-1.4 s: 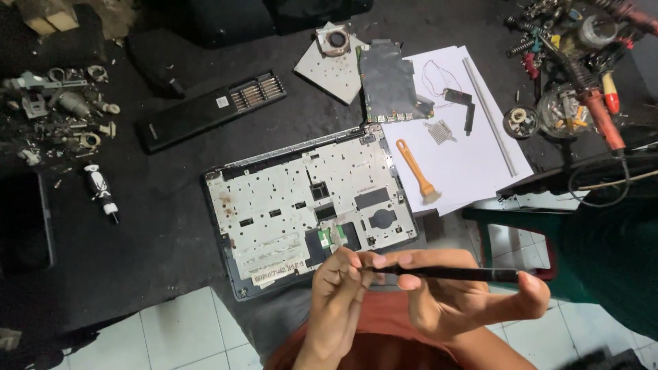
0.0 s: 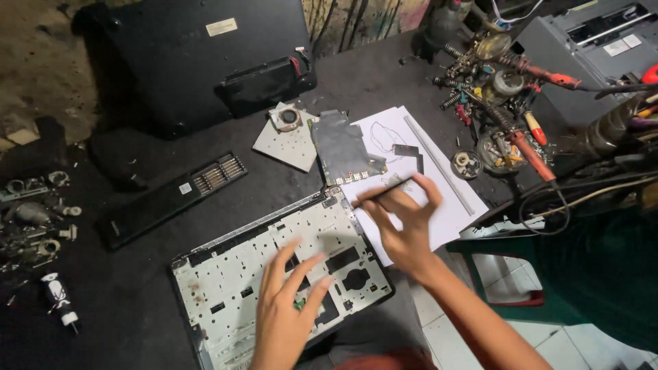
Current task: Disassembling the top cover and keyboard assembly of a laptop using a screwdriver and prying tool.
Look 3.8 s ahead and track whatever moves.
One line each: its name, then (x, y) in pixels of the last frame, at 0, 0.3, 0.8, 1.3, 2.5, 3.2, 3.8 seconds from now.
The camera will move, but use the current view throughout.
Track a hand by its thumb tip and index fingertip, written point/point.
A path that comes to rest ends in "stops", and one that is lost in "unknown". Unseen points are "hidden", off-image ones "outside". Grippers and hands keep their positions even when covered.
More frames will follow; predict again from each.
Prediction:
black precision screwdriver: (385, 189) (353, 167) (344, 171) (341, 173) (374, 169) (431, 249) (422, 282)
left hand: (325, 281)/(324, 257) (334, 272)/(327, 233) (332, 270)/(326, 234) (332, 269)/(325, 233) (339, 200)/(332, 201) (343, 266)/(353, 277) (337, 301)/(351, 303)
right hand: (365, 207)/(408, 179) (346, 182)/(368, 151) (339, 183)/(355, 155) (339, 184)/(352, 157) (361, 182)/(398, 150) (402, 257)/(472, 223) (395, 287)/(472, 272)

